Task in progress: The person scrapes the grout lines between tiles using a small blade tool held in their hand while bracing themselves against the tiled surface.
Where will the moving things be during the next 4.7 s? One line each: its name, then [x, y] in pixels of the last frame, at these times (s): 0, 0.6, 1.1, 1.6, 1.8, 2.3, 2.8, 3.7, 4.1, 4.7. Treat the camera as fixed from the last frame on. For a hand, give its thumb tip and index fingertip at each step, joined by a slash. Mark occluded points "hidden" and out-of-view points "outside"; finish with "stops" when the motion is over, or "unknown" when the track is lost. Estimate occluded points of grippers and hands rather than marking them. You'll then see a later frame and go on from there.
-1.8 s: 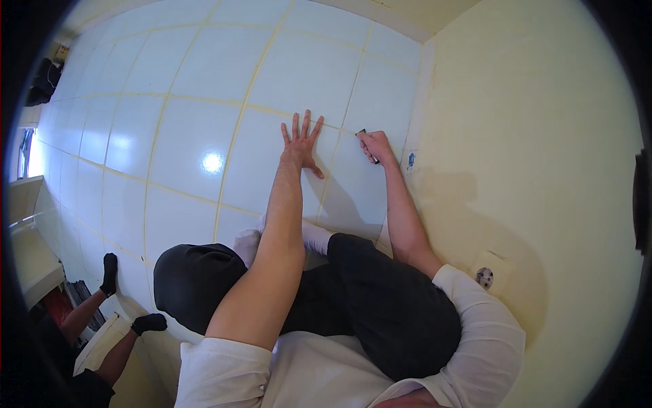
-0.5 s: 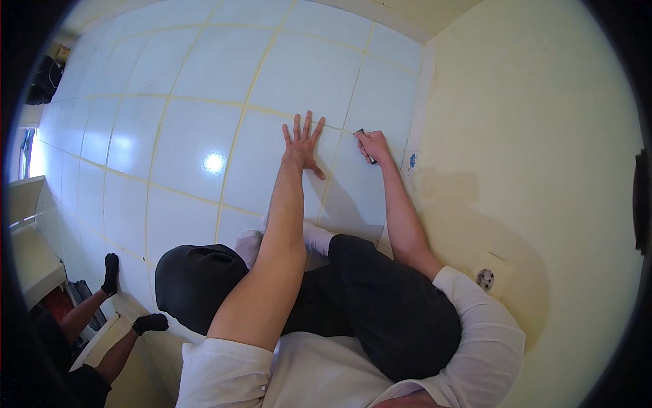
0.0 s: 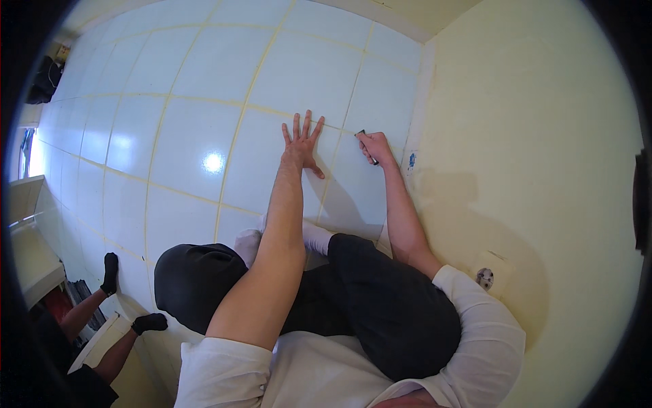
small metal blade scraper: [367, 147] [366, 148] [367, 147] [367, 147] [380, 150] [373, 150] [376, 150] [387, 151] stops
right hand: [357, 134]/[362, 148] [356, 136]/[362, 149] [357, 136]/[363, 149] [356, 136]/[362, 149] [370, 138]/[375, 151] [363, 140]/[369, 152] [366, 140]/[371, 152] [377, 144]/[382, 154] [388, 145]/[392, 153] [385, 146]/[389, 152]

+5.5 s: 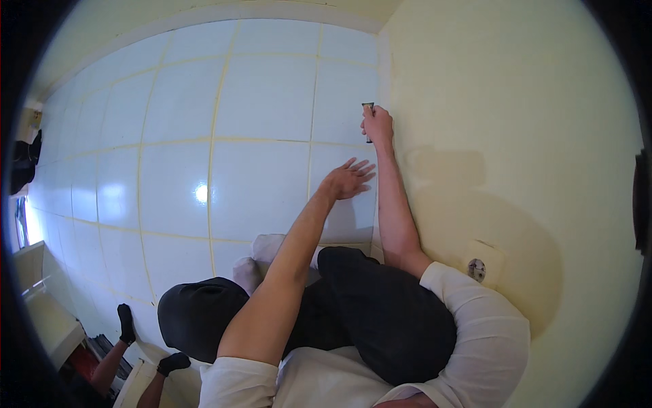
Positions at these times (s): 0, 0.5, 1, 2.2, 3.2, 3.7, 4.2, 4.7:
small metal blade scraper: [369, 121] [372, 127] [354, 130] [355, 149] stops
left hand: [366, 193]/[373, 172] [357, 151]/[353, 131] [353, 132]/[350, 132] [349, 155]/[362, 143] stops
right hand: [365, 106]/[365, 118] [370, 111]/[370, 120] [361, 119]/[361, 121] [315, 166]/[316, 140] stops

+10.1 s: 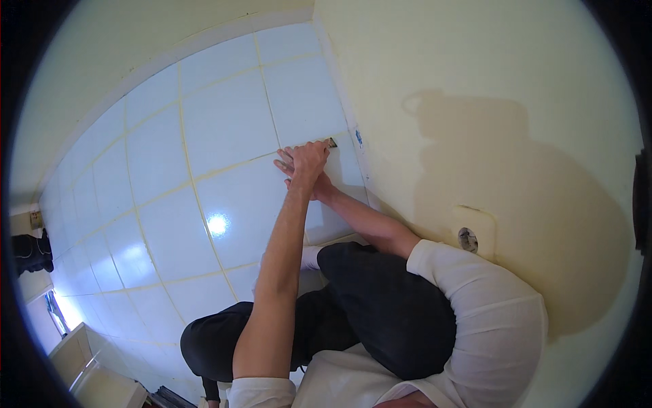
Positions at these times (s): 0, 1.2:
left hand: [317, 154]/[309, 153] [326, 150]/[327, 147]

